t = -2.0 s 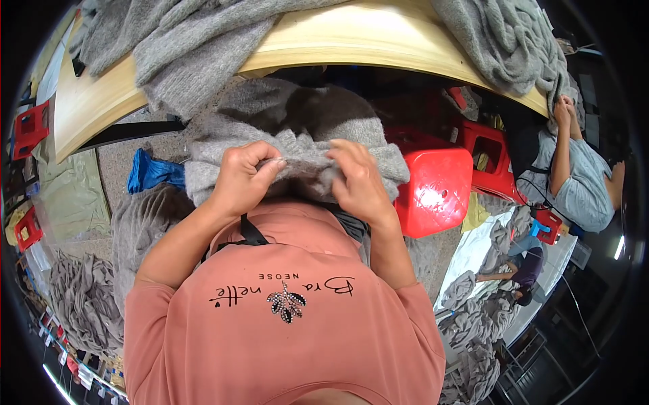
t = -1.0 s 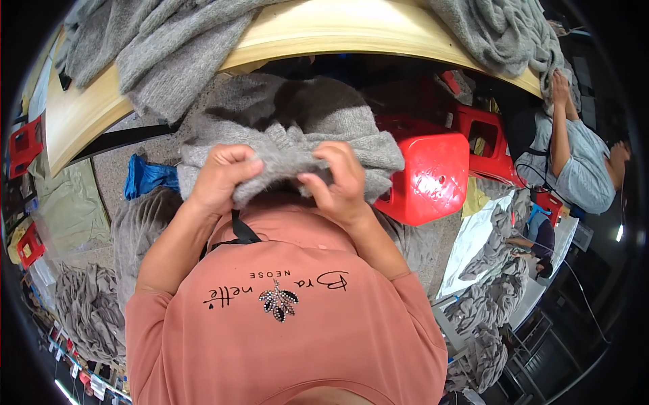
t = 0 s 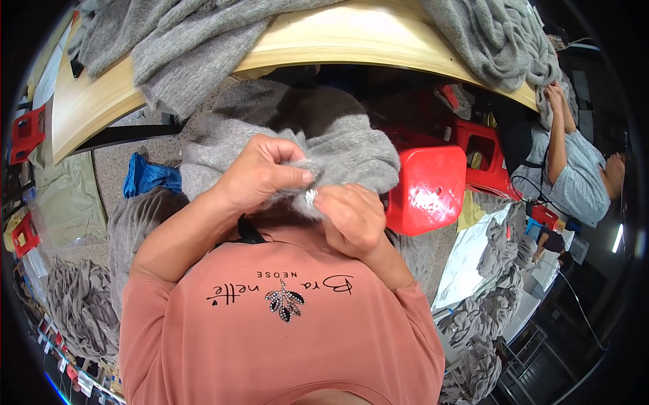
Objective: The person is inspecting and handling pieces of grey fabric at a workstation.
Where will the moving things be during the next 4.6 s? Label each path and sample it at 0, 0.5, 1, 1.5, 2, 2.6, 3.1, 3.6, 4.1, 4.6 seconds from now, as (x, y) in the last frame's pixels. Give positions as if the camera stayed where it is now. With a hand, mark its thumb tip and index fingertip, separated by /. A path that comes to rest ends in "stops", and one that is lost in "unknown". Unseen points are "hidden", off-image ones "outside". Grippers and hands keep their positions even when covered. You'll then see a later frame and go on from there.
left hand: (308, 178)/(310, 174) (293, 177)/(294, 179) (282, 178)/(286, 173) (275, 176)/(284, 171) (274, 175)/(274, 172) (273, 172)/(275, 169) (277, 162)/(274, 161) (281, 168)/(280, 164) (286, 174)/(286, 174) (291, 176)/(289, 180)
right hand: (327, 206)/(320, 198) (309, 191)/(306, 181) (305, 180)/(298, 171) (300, 183)/(291, 171) (298, 180)/(295, 173) (302, 182)/(298, 175) (305, 173)/(299, 163) (306, 178)/(300, 170) (305, 187)/(297, 168) (294, 172)/(298, 169)

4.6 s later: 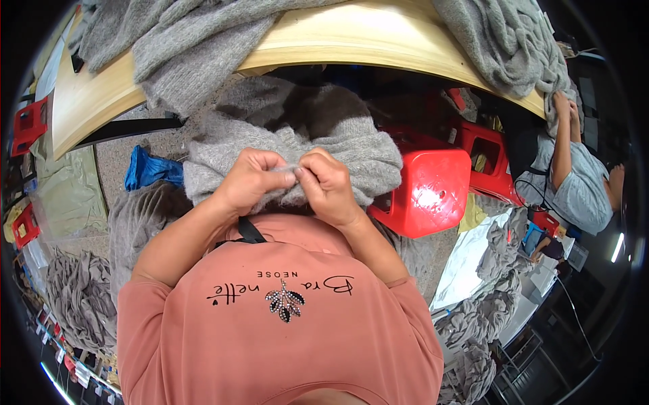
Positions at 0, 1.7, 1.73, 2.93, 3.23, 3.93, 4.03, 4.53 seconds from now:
left hand: (294, 178)/(292, 182) (251, 116)/(253, 117) (252, 116)/(255, 117) (290, 169)/(294, 166) (288, 173)/(291, 171) (281, 167)/(288, 163) (282, 165)/(288, 163) (282, 161)/(289, 156)
right hand: (298, 174)/(302, 171) (339, 170)/(333, 158) (345, 169)/(338, 157) (308, 171)/(302, 163) (306, 180)/(299, 169) (308, 178)/(303, 165) (305, 178)/(304, 168) (315, 171)/(307, 158)

